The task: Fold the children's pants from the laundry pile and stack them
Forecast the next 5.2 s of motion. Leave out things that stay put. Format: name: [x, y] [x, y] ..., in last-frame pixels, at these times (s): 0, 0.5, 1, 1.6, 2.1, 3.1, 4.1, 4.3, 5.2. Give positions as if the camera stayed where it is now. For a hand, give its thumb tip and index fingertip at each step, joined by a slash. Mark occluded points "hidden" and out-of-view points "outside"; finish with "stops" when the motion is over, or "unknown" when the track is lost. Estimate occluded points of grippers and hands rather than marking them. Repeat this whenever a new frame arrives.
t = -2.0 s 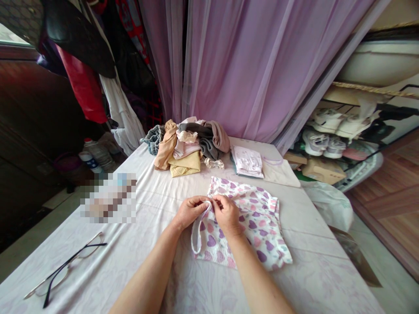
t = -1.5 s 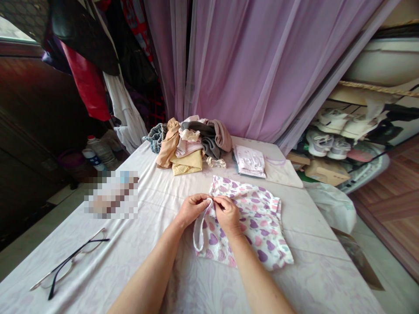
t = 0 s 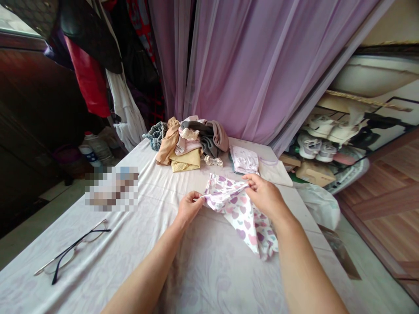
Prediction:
white heart-print children's pants: [241, 210] [228, 199] [225, 183] [222, 149] [223, 144] [228, 195] [230, 196] [229, 197] [233, 195]
left hand: [206, 198]/[203, 200] [209, 203]/[205, 206] [196, 170]/[191, 173] [208, 121]/[205, 116] [230, 119]/[223, 116] [236, 232]/[241, 232] [242, 230]/[245, 231] [244, 232]/[246, 233] [238, 232]/[240, 229]
right hand: [247, 188]/[240, 179] [217, 177]/[210, 175] [229, 151]/[227, 151] [254, 125]/[261, 124] [255, 124]/[258, 120] [256, 202]/[255, 192] [261, 201]/[255, 197] [261, 201]/[256, 197] [249, 231]/[243, 230]

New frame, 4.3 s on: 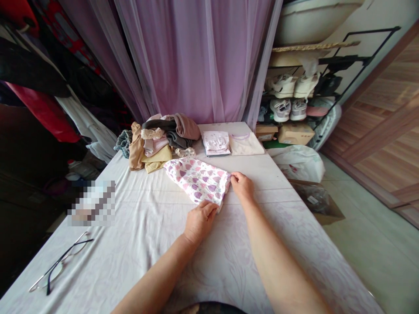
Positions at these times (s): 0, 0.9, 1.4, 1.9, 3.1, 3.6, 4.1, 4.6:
right hand: [233, 177]/[230, 174] [220, 207]/[214, 207] [218, 201]/[216, 203] [217, 201]/[213, 201] [215, 200]/[215, 205] [215, 201]/[213, 205] [216, 203]/[217, 207] [214, 203]/[210, 196]

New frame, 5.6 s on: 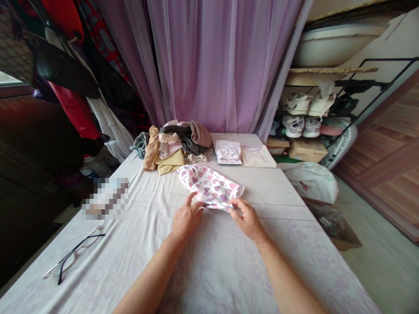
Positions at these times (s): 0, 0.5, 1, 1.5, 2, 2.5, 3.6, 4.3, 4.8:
white heart-print children's pants: [212, 187] [213, 185] [217, 187] [222, 187] [217, 183] [218, 179] [202, 193] stops
left hand: [200, 210]/[203, 206] [203, 207]/[213, 202] [210, 205]/[215, 204] [210, 183]/[211, 181] [205, 178]/[206, 175] [190, 184]/[187, 183] [205, 224]/[209, 215] [215, 211]/[213, 218] [230, 212]/[234, 212]
right hand: [231, 208]/[228, 206] [232, 208]/[230, 207] [232, 209]/[229, 207] [241, 187]/[238, 184] [240, 158]/[236, 154] [244, 151]/[240, 146] [242, 217]/[233, 216] [242, 219]/[232, 218] [239, 214]/[235, 206]

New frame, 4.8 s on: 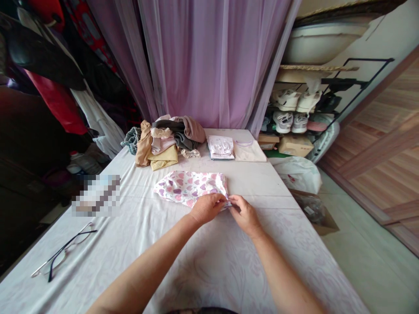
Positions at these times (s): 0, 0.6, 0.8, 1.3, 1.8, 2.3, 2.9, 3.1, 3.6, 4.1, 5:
white heart-print children's pants: [193, 187] [193, 186] [193, 187] [200, 193] [210, 163] [213, 185] [213, 191] [213, 193] [213, 196] [216, 196] [226, 193]
left hand: [222, 204]/[226, 204] [224, 205]/[229, 201] [221, 203]/[225, 204] [205, 184]/[208, 183] [185, 130]/[183, 131] [213, 152]/[207, 156] [218, 162]/[210, 164] [218, 166]/[212, 166] [220, 167]/[214, 167] [211, 177]/[216, 170] [217, 180]/[222, 176]
right hand: [231, 206]/[227, 199] [230, 205]/[227, 205] [229, 204]/[226, 204] [233, 197]/[234, 196] [252, 147]/[252, 147] [224, 155]/[227, 158] [216, 164]/[217, 166] [216, 165]/[216, 166] [218, 169]/[215, 169] [227, 173]/[224, 174] [249, 179]/[244, 180]

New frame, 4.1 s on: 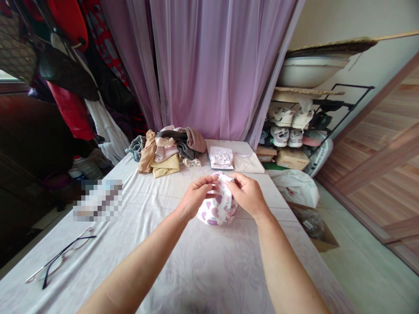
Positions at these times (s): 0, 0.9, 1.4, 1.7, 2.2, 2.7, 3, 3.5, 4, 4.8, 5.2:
white heart-print children's pants: [217, 204] [226, 201] [230, 198] [234, 188] [250, 180] [228, 171] [215, 161] [207, 204] stops
left hand: [212, 185]/[217, 179] [218, 188]/[223, 185] [215, 204]/[218, 188] [213, 204]/[208, 196] [227, 189]/[235, 196] [196, 162]/[195, 164] [177, 153]/[178, 148] [178, 196]/[175, 188] [179, 205]/[173, 198] [175, 198]/[177, 197] [178, 209]/[174, 208]
right hand: [228, 183]/[225, 183] [247, 188]/[243, 190] [250, 161]/[246, 160] [254, 154]/[251, 151] [277, 141]/[272, 138] [268, 153]/[270, 152] [254, 169]/[254, 166] [243, 212]/[238, 212] [245, 216]/[239, 216] [246, 219]/[240, 219] [247, 219]/[241, 219]

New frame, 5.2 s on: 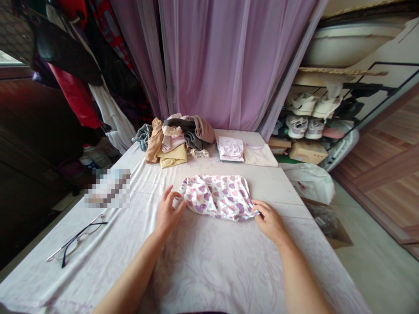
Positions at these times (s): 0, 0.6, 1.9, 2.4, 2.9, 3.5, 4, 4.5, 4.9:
white heart-print children's pants: [217, 197] [215, 193] [220, 194] [218, 190] [216, 193] [214, 206] [216, 205] [218, 197] [214, 188]
left hand: [186, 200]/[182, 199] [178, 191]/[177, 194] [183, 163]/[176, 161] [191, 175]/[183, 168] [189, 185]/[182, 177] [181, 196]/[179, 181] [199, 234]/[205, 225] [198, 206]/[200, 207] [206, 169]/[204, 169]
right hand: [257, 214]/[251, 213] [256, 214]/[250, 212] [267, 192]/[266, 187] [258, 192]/[258, 188] [249, 205]/[253, 195] [249, 206]/[248, 198] [252, 200]/[253, 194] [251, 209]/[247, 201] [251, 191]/[251, 200]

